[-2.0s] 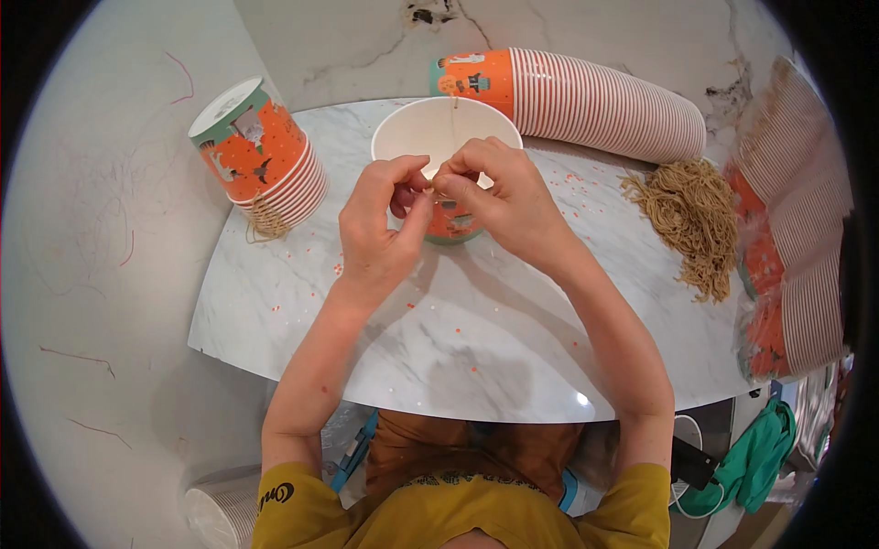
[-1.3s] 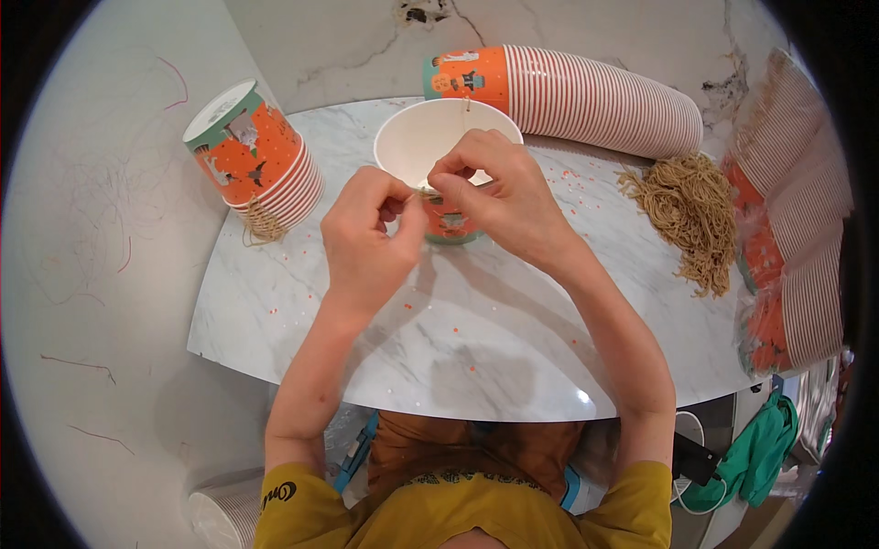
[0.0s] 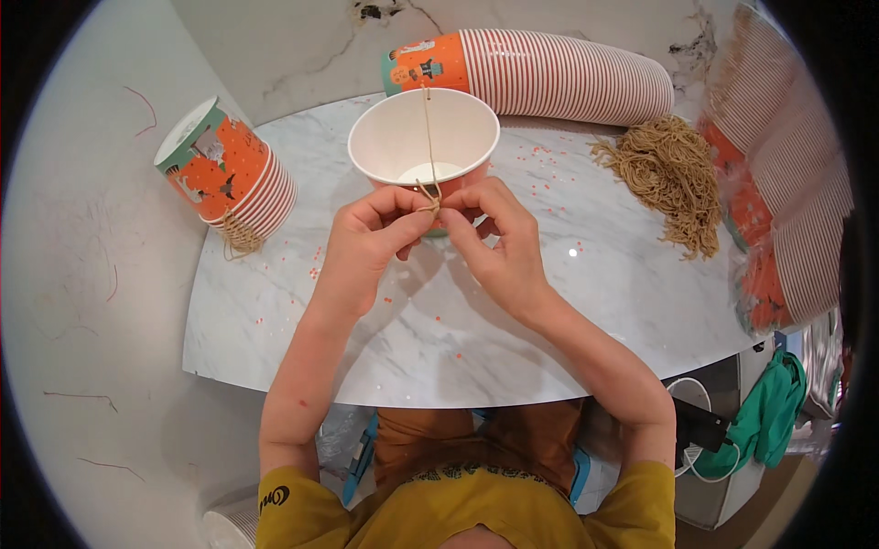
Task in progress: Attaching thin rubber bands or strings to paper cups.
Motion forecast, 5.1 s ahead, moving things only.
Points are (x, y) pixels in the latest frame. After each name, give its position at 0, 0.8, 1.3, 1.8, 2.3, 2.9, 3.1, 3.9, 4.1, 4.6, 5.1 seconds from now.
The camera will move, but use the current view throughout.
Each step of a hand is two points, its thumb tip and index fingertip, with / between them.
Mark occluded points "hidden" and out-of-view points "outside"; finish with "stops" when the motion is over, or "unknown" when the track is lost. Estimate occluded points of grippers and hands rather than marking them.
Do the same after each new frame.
tan twine string: (433, 172) (435, 173) (433, 173) (429, 160) (426, 171) (434, 160) (440, 157) (451, 166) (454, 159) (456, 163) (461, 156)
left hand: (425, 213)/(429, 213) (436, 223)/(441, 211) (402, 199)/(413, 180) (406, 198)/(412, 189) (390, 196)/(396, 186) (400, 203)/(408, 191) (397, 201)/(402, 191) (400, 205)/(409, 186) (412, 208)/(424, 189) (410, 209)/(419, 200) (412, 212)/(421, 200)
right hand: (449, 219)/(451, 209) (450, 215)/(454, 206) (442, 218)/(445, 211) (431, 213)/(433, 207) (438, 208)/(440, 201) (447, 204)/(443, 193) (458, 207)/(450, 193) (464, 201)/(465, 195) stops

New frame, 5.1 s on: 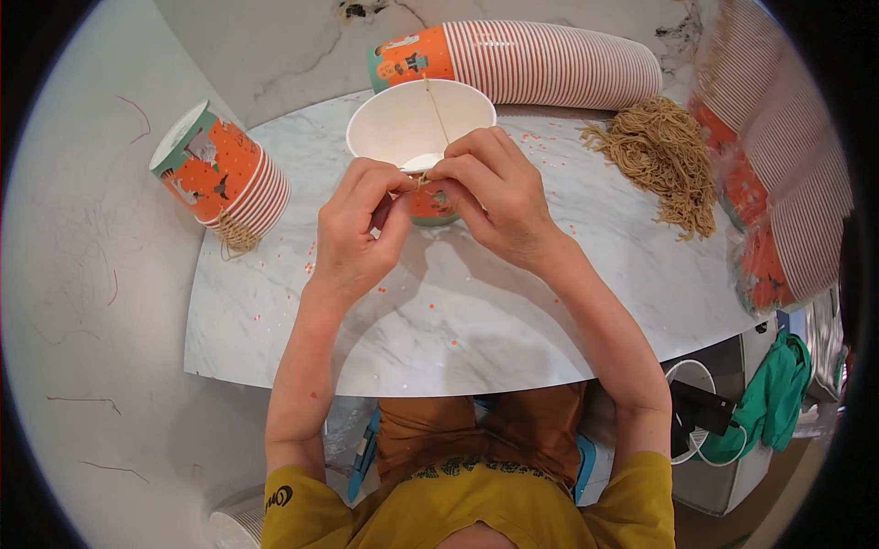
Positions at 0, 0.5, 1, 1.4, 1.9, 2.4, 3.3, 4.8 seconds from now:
orange Halloween paper cup: (422, 145) (423, 145) (421, 145) (419, 146) (419, 151) (429, 149) (424, 153) (443, 159)
tan twine string: (445, 143) (443, 143) (431, 151) (431, 154) (438, 158) (443, 140) (436, 144) (449, 193)
right hand: (448, 188)/(447, 179) (445, 190)/(438, 175) (446, 189)/(432, 172) (434, 193)/(430, 178) (438, 194)/(432, 180) (436, 195)/(443, 183) (434, 200)/(442, 189) (466, 179)/(461, 167)

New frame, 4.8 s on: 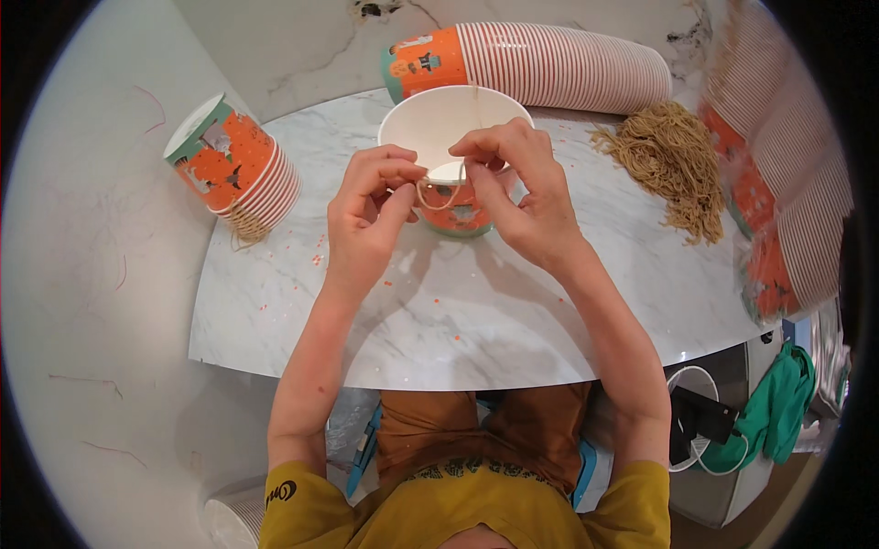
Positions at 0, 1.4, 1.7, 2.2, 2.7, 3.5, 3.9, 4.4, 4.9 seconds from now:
orange Halloween paper cup: (452, 155) (448, 144) (446, 145) (443, 148) (421, 151) (429, 166) (436, 165) (434, 157) (399, 154)
tan twine string: (457, 188) (494, 153) (497, 156) (481, 164) (467, 160) (500, 180) (512, 167) (504, 179) (460, 182)
left hand: (409, 187)/(415, 171) (418, 185)/(418, 190) (417, 187)/(418, 190) (403, 185)/(403, 184) (406, 177)/(397, 177) (366, 171)/(357, 184) (371, 175)/(363, 189) (377, 169)/(373, 176) (403, 189)/(399, 183)
right hand: (474, 175)/(469, 163) (450, 216)/(452, 213) (447, 223)/(448, 219) (444, 235)/(446, 232) (442, 214)/(461, 207) (527, 127)/(526, 124) (526, 115)/(511, 118) (507, 136)/(501, 140) (463, 172)/(469, 179)

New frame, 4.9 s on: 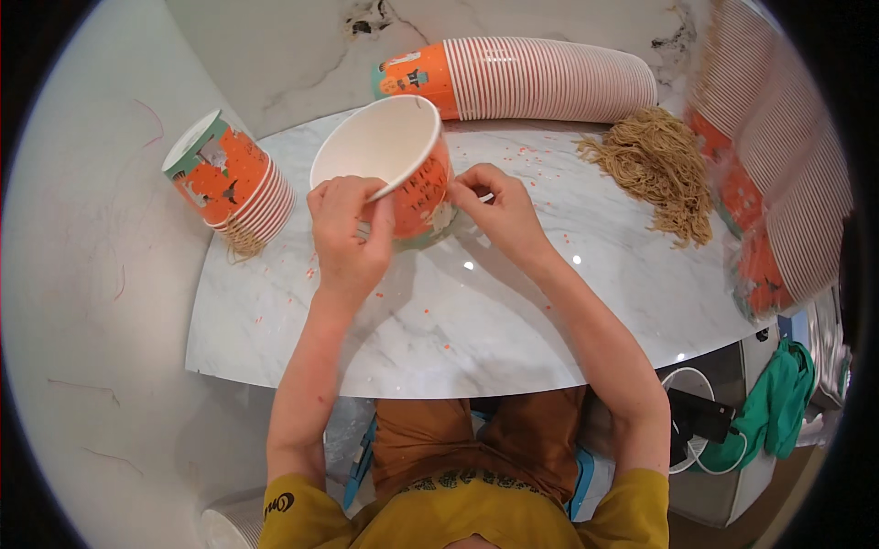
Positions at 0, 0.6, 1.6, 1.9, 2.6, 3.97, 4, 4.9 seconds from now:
orange Halloween paper cup: (389, 169) (398, 160) (414, 154) (396, 157) (410, 129) (450, 160) (453, 158) (446, 150)
tan twine string: (448, 195) (412, 199) (418, 121) (355, 122) (346, 162) (419, 272) (421, 268) (417, 252)
left hand: (393, 202)/(388, 197) (341, 173)/(346, 168) (363, 182)/(365, 165) (338, 179)/(340, 165) (364, 190)/(372, 162) (386, 190)/(415, 187) (385, 190)/(409, 186) (372, 190)/(386, 187)
right hand: (451, 184)/(457, 191) (453, 186)/(457, 189) (488, 174)/(475, 172) (482, 180)/(473, 177) (468, 183)/(453, 192) (491, 169)/(484, 160) (495, 167)/(486, 161) (512, 159)/(499, 154)

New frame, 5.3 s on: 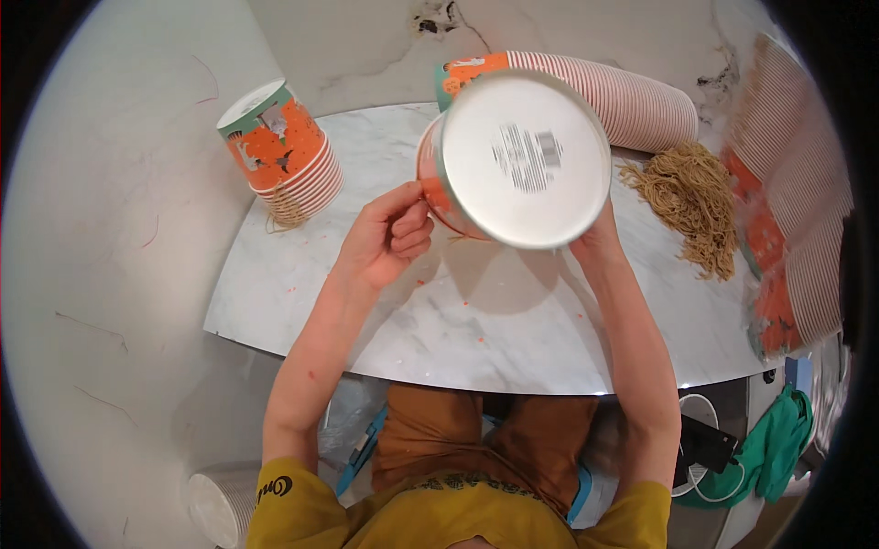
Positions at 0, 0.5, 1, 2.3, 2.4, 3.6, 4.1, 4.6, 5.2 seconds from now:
orange Halloween paper cup: (511, 161) (258, 54) (250, 84) (259, 110) (261, 114) (271, 132) stops
tan twine string: (464, 237) (248, 130) (239, 144) (253, 169) (254, 172) (277, 188) stops
left hand: (415, 185)/(409, 206) (215, 116)/(201, 134) (210, 135)/(198, 145) (251, 122)/(226, 135) (251, 127)/(229, 140) (261, 160)/(252, 173) (263, 200)/(262, 207) (396, 145)/(394, 144) (434, 95)/(434, 99)
right hand: (560, 168)/(549, 157) (533, 181)/(524, 177) (520, 191)/(510, 192) (507, 205)/(499, 208) (505, 207)/(496, 210) (501, 220)/(495, 225) (495, 224)/(491, 230) (495, 224)/(491, 232) (479, 238)/(480, 238)

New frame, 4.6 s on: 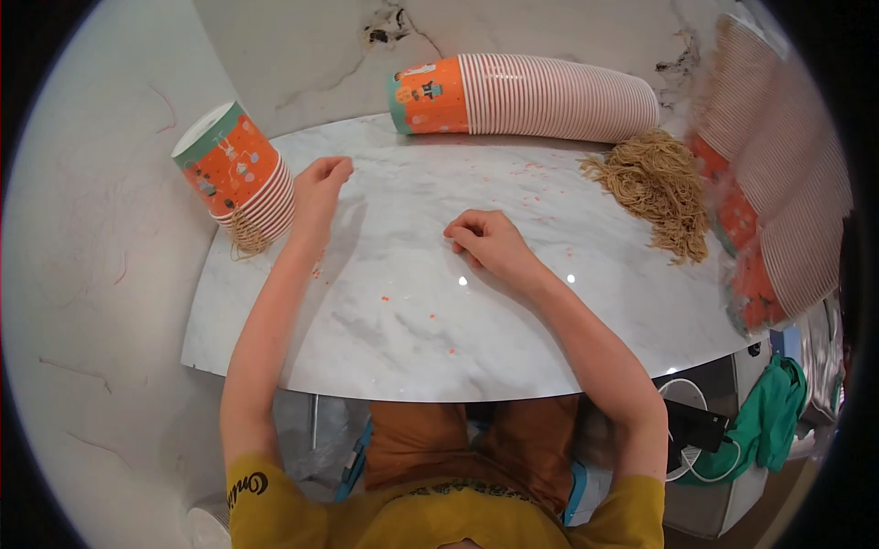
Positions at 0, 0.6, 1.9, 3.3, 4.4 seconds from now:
orange Halloween paper cup: (429, 97) (429, 97) (428, 101) (350, 82) (423, 156)
left hand: (349, 163)/(348, 162) (386, 107)/(387, 110) (392, 114)/(389, 116) (303, 81)/(304, 84) (366, 188)/(371, 193)
right hand: (454, 233)/(451, 241) (439, 249)/(441, 248) (478, 112)/(492, 107) (481, 116)/(490, 106) (489, 127)/(485, 125)

